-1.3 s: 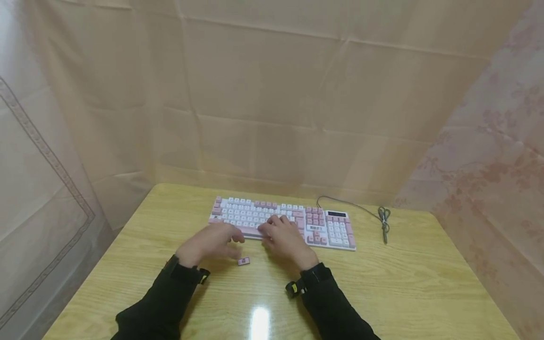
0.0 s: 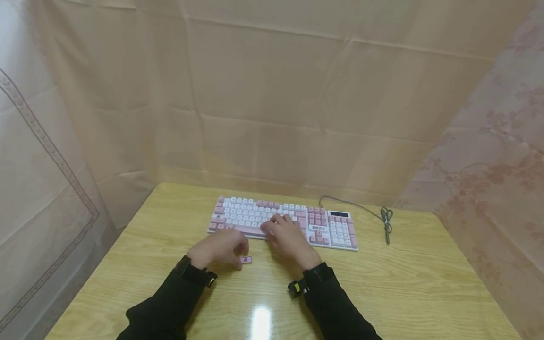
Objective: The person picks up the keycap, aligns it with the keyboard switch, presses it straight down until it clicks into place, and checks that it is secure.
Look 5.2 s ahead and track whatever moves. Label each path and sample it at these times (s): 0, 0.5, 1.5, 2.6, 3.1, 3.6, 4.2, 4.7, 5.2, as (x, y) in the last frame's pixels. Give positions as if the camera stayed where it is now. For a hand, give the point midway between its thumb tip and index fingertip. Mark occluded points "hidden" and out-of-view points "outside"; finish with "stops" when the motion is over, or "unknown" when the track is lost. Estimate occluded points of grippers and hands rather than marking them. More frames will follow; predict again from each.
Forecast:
pink keycap: (246, 260) (247, 260) (245, 250) (242, 248) (240, 248) (239, 248) (238, 247) (226, 231) (215, 215)
left hand: (245, 261) (248, 261) (249, 252) (244, 249) stops

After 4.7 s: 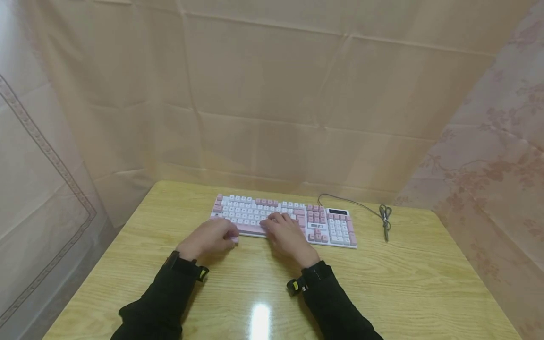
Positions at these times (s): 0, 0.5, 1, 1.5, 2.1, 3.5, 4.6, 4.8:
pink keycap: (225, 229) (213, 213) (215, 213) (214, 214) (213, 212) (214, 212) (216, 213) (218, 213)

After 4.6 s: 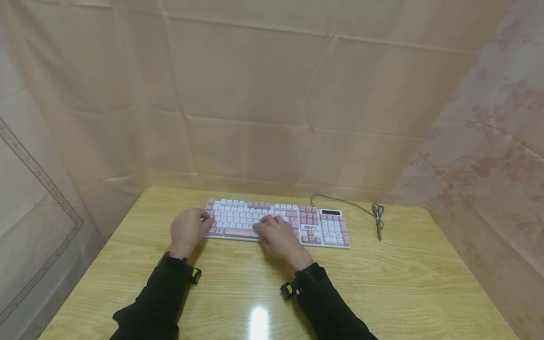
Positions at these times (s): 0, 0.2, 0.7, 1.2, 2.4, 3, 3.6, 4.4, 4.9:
left hand: (213, 220) (216, 222) (218, 235) (217, 231) (210, 216) stops

